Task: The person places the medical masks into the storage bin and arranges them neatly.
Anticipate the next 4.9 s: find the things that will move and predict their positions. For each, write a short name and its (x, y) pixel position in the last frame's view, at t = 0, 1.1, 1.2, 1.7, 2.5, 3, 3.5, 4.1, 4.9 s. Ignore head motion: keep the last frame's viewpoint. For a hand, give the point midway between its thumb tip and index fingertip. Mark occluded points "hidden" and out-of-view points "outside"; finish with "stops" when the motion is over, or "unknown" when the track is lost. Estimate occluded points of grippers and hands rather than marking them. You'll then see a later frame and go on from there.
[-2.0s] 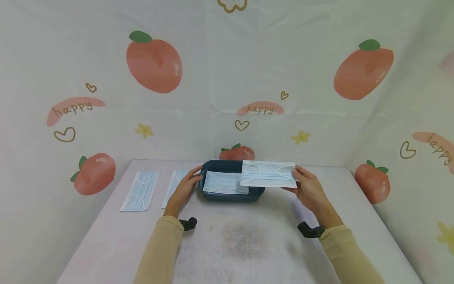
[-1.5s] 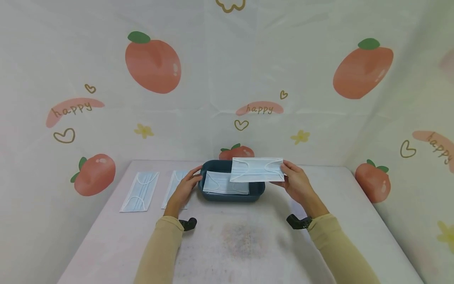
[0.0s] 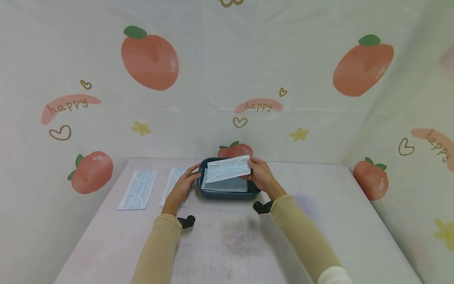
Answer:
light blue medical mask: (228, 169) (224, 177) stops
left hand: (197, 170) (198, 170) (198, 170) (197, 170) (197, 170) (197, 170) (198, 170) (197, 168) (188, 169)
right hand: (244, 159) (238, 165) (238, 164) (230, 166) (239, 174) (249, 179) (251, 182) (254, 183) (255, 184)

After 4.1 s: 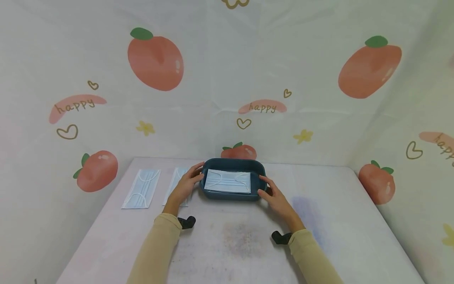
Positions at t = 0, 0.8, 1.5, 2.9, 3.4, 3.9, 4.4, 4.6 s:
light blue medical mask: (176, 185) (176, 185) (176, 185) (180, 186) (175, 185) (173, 181) (174, 170) (176, 167)
left hand: (201, 169) (191, 169) (173, 183) (166, 193) (161, 189) (157, 187) (156, 178) (159, 176)

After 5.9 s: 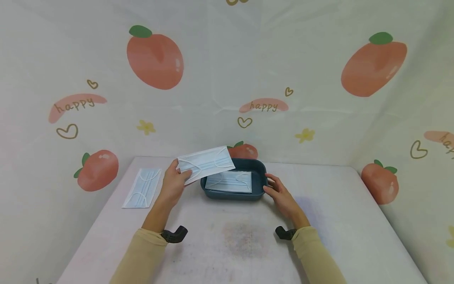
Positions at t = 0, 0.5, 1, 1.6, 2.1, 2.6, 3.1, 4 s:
light blue medical mask: (206, 164) (217, 165) (224, 169) (230, 175) (231, 177) (230, 180) stops
left hand: (185, 164) (196, 161) (205, 163) (212, 167) (212, 167) (210, 163) (210, 162) unknown

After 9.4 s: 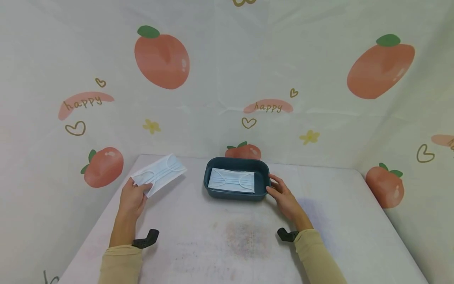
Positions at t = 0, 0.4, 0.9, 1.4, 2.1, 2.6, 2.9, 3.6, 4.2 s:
light blue medical mask: (159, 175) (163, 168) (174, 161) (186, 158) (209, 157) (224, 159) (226, 162) (234, 173) (235, 175)
left hand: (143, 178) (147, 170) (156, 161) (168, 157) (191, 153) (205, 153) (208, 156) (219, 164) (218, 166)

